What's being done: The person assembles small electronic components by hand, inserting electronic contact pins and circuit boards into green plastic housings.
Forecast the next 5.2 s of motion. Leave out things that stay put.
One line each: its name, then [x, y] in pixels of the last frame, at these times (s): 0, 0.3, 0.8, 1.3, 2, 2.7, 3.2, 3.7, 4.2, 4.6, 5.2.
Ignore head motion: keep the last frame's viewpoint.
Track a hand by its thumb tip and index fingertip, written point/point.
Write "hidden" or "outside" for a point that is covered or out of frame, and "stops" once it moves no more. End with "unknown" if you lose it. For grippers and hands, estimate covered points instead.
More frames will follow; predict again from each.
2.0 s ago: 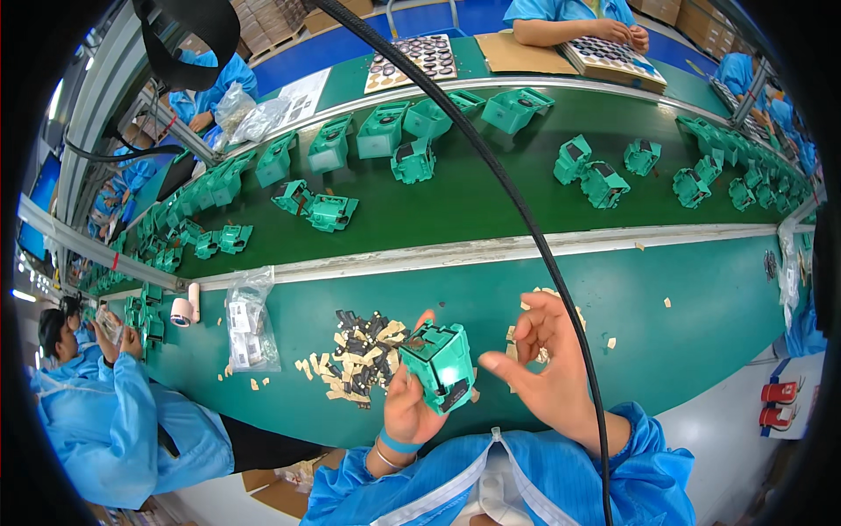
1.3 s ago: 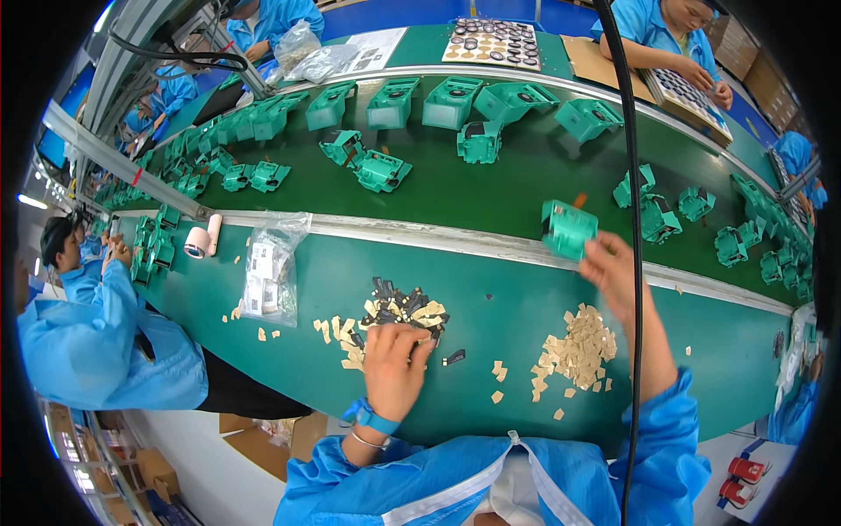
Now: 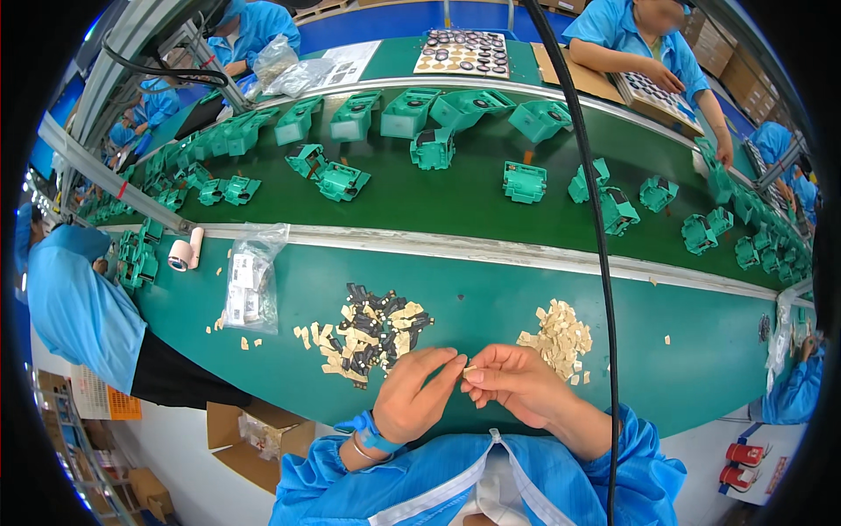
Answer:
green plastic housing: [616, 212] [616, 212] [616, 212] [616, 212] [616, 212] [616, 212] [611, 219] [527, 346] [528, 348] [534, 349] [546, 349]
small black flexible circuit strip: [467, 368] [475, 376] [493, 387] [508, 380] [522, 388] [533, 381] [649, 173] [631, 247] [582, 360] [583, 360] [590, 361]
left hand: [453, 374]/[461, 355] [454, 382]/[465, 359] [487, 388]/[490, 379] [491, 381]/[496, 372] [516, 389]/[518, 388] [522, 369]/[528, 375] [529, 368]/[538, 347] [533, 375]/[519, 333] [540, 377]/[510, 337] [545, 380]/[515, 340] [553, 379]/[523, 338]
right hand: [475, 372]/[472, 371] [481, 384]/[479, 381] [501, 383]/[501, 368] [528, 387]/[539, 378] [542, 392]/[537, 387] [548, 385]/[544, 386] [613, 219]/[654, 181] [609, 323]/[627, 286] [571, 368]/[579, 358] [573, 370]/[579, 358] [580, 368]/[587, 356]

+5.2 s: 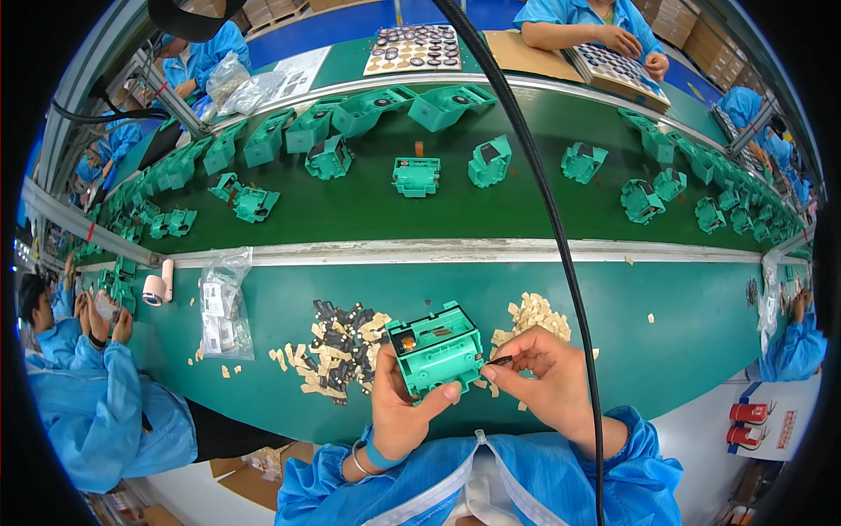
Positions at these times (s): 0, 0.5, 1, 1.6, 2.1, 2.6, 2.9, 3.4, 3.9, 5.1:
green plastic housing: [436, 351] [448, 355] [459, 357] [470, 355] [480, 357] [535, 262] [557, 181] stops
small black flexible circuit strip: [499, 360] [477, 386] [479, 385] [490, 383] [494, 385] hidden hidden hidden hidden hidden
small black flexible circuit strip: hidden hidden hidden hidden hidden hidden hidden hidden [411, 343] [473, 370]
left hand: [456, 383]/[419, 339] [432, 379]/[443, 343] [436, 382]/[453, 347] [447, 379]/[463, 345] [459, 380]/[472, 345] [423, 346]/[410, 324] [397, 324]/[390, 321] [390, 335]/[390, 322] [397, 351]/[392, 345] [458, 377]/[462, 364]
right hand: [487, 369]/[497, 355] [489, 380]/[491, 370] [497, 382]/[499, 372] [505, 383]/[512, 371] [504, 371]/[493, 355] [558, 262]/[547, 269] [566, 185]/[567, 188] [496, 347]/[487, 329] [425, 342]/[416, 334] [483, 373]/[482, 360]

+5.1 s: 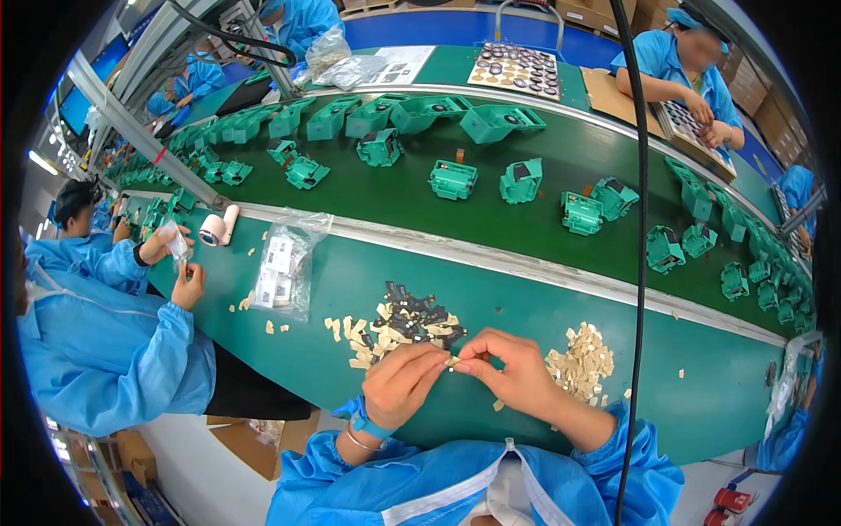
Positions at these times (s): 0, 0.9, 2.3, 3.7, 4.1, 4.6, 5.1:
green plastic housing: [664, 249] [664, 249] [664, 249] [532, 364] [535, 366] [540, 369] [533, 366]
small black flexible circuit strip: [451, 362] [525, 380] hidden [595, 385] [597, 385] [598, 386] [589, 393]
left hand: [436, 364]/[441, 352] [506, 383]/[516, 368] [523, 372]/[526, 366] [557, 392]/[530, 342] [561, 394]/[531, 346] [563, 399]/[529, 344] [552, 397]/[539, 340]
right hand: [458, 367]/[462, 355] [532, 393]/[552, 385] [617, 330]/[628, 318] [585, 393]/[594, 383] [585, 392]/[598, 382] [588, 394]/[598, 383] [606, 400]/[622, 351]

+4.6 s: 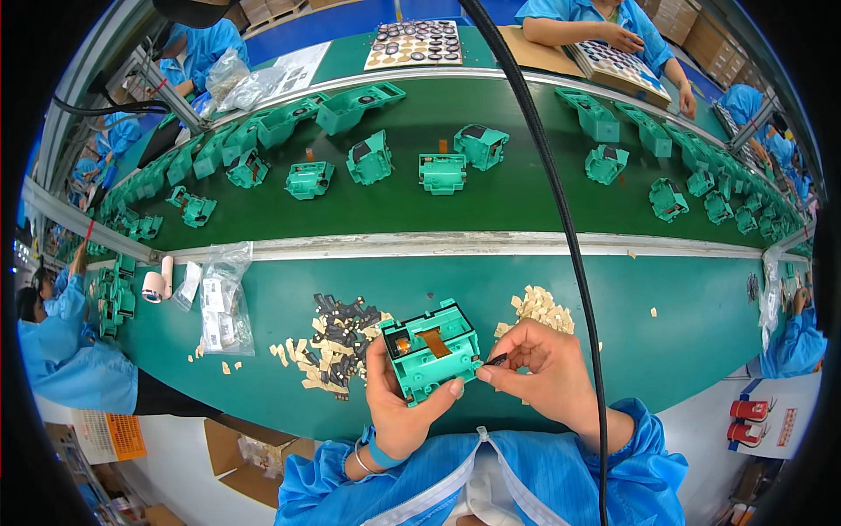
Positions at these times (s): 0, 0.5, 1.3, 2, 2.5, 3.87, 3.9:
green plastic housing: [432, 351] [422, 351] [443, 352] [453, 353] [458, 356] [562, 175] [562, 175]
small black flexible circuit strip: [495, 360] [484, 371] [465, 387] [475, 389] [481, 387] hidden hidden
left hand: [457, 382]/[402, 330] [439, 383]/[418, 321] [436, 390]/[444, 344] [445, 389]/[451, 344] [459, 392]/[465, 342] [463, 379]/[464, 371] [467, 383]/[469, 375]
right hand: [483, 373]/[496, 358] [503, 378]/[518, 314] [485, 381]/[498, 367] [497, 383]/[511, 372] [516, 364]/[530, 338] [509, 345]/[500, 336] [498, 362]/[490, 355]

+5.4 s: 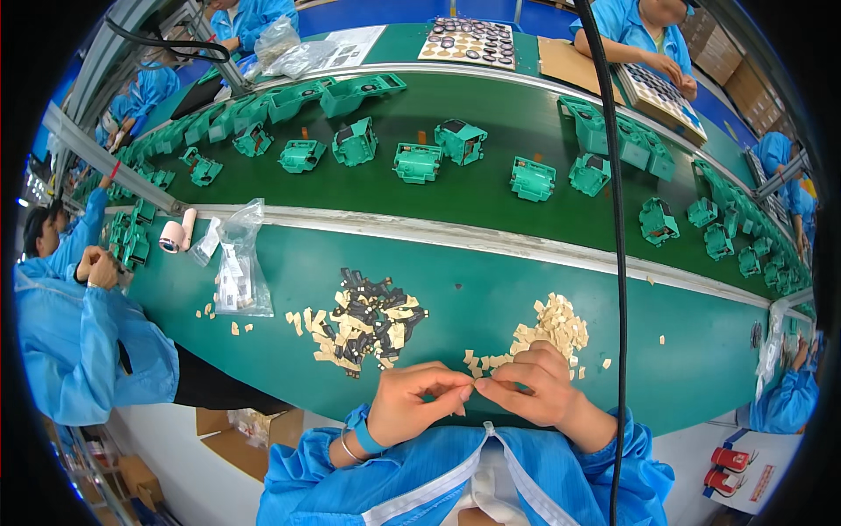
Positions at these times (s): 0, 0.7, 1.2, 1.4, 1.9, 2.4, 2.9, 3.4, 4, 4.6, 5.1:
green plastic housing: [460, 141] [460, 141] [460, 141] [468, 142] [512, 354] [483, 344] [489, 344] [496, 344] [492, 344] [522, 350] [532, 353]
small black flexible circuit strip: [473, 383] [484, 385] [505, 117] [490, 92] [498, 196] [547, 367] [549, 364] [552, 363] [542, 374] [530, 387] [535, 390]
left hand: [468, 393]/[470, 383] [474, 380]/[484, 383] [484, 364]/[485, 357] [485, 363]/[490, 341] [504, 373]/[504, 329] [503, 373]/[493, 329] [510, 373]/[488, 332] [516, 372]/[486, 331] [516, 382]/[498, 332] [514, 391]/[517, 342] [519, 392]/[525, 346]
right hand: [493, 392]/[482, 382] [505, 391]/[495, 386] [478, 180]/[516, 123] [468, 147]/[497, 97] [505, 305]/[508, 215] [536, 377]/[545, 366] [534, 375]/[545, 362] [539, 372]/[550, 357] [553, 395]/[579, 342] [547, 385]/[561, 377] [550, 386]/[564, 380]

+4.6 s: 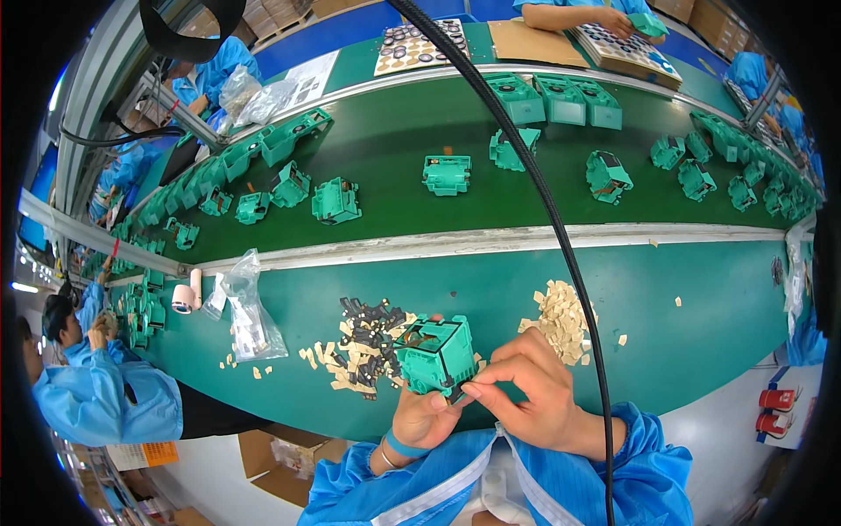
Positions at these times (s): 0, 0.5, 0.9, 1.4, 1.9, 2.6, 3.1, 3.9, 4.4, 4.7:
green plastic housing: [436, 355] [444, 357] [451, 361] [477, 325] [510, 185] stops
small black flexible circuit strip: [456, 392] [462, 395] [473, 391] hidden hidden hidden hidden hidden hidden hidden
small black flexible circuit strip: hidden hidden hidden hidden hidden [444, 346] [498, 373] [557, 370] stops
left hand: [439, 397]/[447, 346] [445, 398]/[454, 349] [454, 410]/[449, 326] [488, 384]/[448, 329] [413, 344]/[407, 337] [421, 366]/[428, 353] [487, 381]/[485, 373] [535, 377]/[537, 368] [549, 379]/[552, 375] [552, 366]/[557, 367]
right hand: [471, 389]/[483, 379] [476, 389]/[489, 382] [506, 350]/[529, 307] [505, 320]/[501, 287] [542, 183]/[548, 187] [464, 344]/[460, 340] [503, 369]/[505, 358] [562, 379]/[573, 359] [578, 374]/[573, 373] [582, 365]/[576, 371]

